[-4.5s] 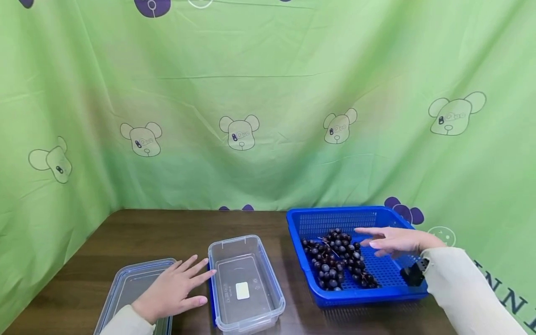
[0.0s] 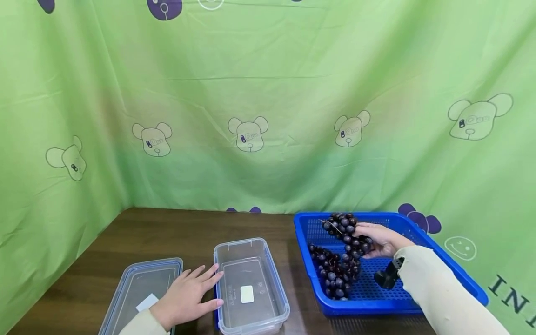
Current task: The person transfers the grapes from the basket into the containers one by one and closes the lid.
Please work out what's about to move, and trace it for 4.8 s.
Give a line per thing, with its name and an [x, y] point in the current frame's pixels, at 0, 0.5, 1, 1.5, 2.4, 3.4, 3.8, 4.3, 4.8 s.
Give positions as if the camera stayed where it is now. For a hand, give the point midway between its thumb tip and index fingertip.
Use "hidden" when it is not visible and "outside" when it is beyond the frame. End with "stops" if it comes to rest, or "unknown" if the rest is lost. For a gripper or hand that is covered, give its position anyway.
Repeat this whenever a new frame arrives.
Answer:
bunch of dark purple grapes: [350, 239] [333, 231] [313, 236] [300, 233] [266, 246] [245, 272] [244, 274] [242, 280] [236, 283]
right hand: [368, 231] [350, 225] [331, 227] [318, 225] [285, 233] [264, 259] [262, 264] [256, 271] [251, 275]

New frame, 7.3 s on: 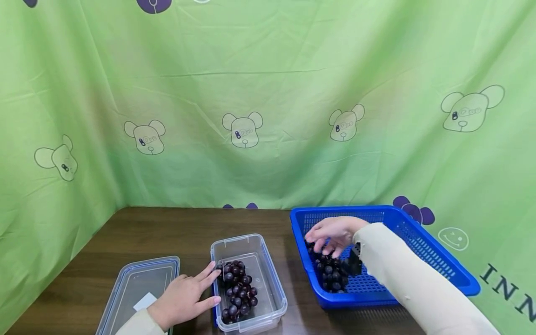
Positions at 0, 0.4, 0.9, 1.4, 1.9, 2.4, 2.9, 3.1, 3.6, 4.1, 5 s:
bunch of dark purple grapes: [329, 268] [329, 268] [329, 268] [329, 268] [331, 269] [329, 270] [329, 264] [328, 260] [324, 242] [329, 236] [318, 225]
right hand: [320, 240] [344, 229] [350, 232] [339, 249] [337, 257] [336, 257] [336, 251] [337, 248] [335, 235] [341, 227] [333, 221]

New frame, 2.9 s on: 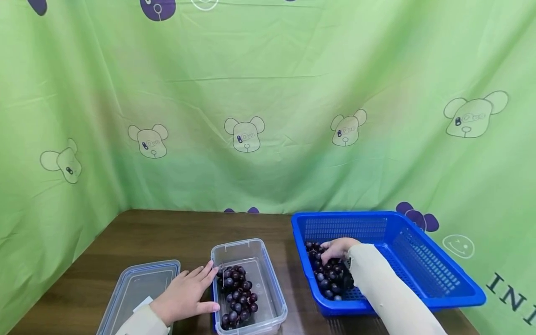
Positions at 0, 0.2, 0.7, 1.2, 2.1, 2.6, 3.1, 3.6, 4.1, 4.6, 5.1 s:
bunch of dark purple grapes: [329, 270] [329, 266] [324, 248] [330, 242] [320, 235] [309, 233] [283, 242] [263, 257] [257, 272] [253, 283] [253, 285]
right hand: [338, 257] [338, 254] [337, 240] [343, 232] [334, 225] [321, 222] [294, 230] [273, 244] [267, 259] [264, 269] [262, 275]

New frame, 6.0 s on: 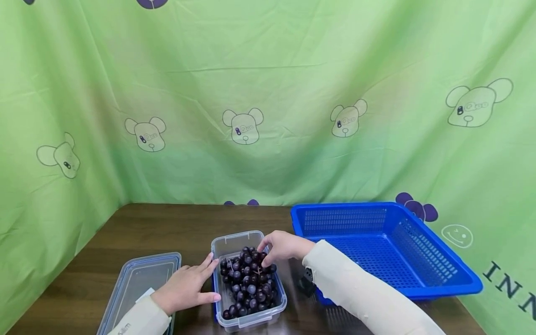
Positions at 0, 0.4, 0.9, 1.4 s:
left hand: [234, 278] [233, 278] [230, 274] [188, 267]
right hand: [275, 261] [275, 266] [267, 256] [234, 253]

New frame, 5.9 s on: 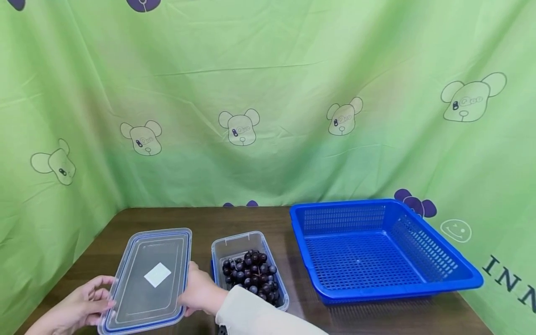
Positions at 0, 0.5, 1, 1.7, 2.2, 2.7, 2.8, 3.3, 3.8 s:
clear plastic lid with blue seal: [152, 278] [166, 268] [200, 257] [234, 242] [225, 239] [219, 223] [221, 216] [230, 208] [231, 210]
right hand: [192, 288] [215, 269] [246, 258] [287, 226] [274, 231] [277, 214] [278, 212] [280, 203] [278, 195]

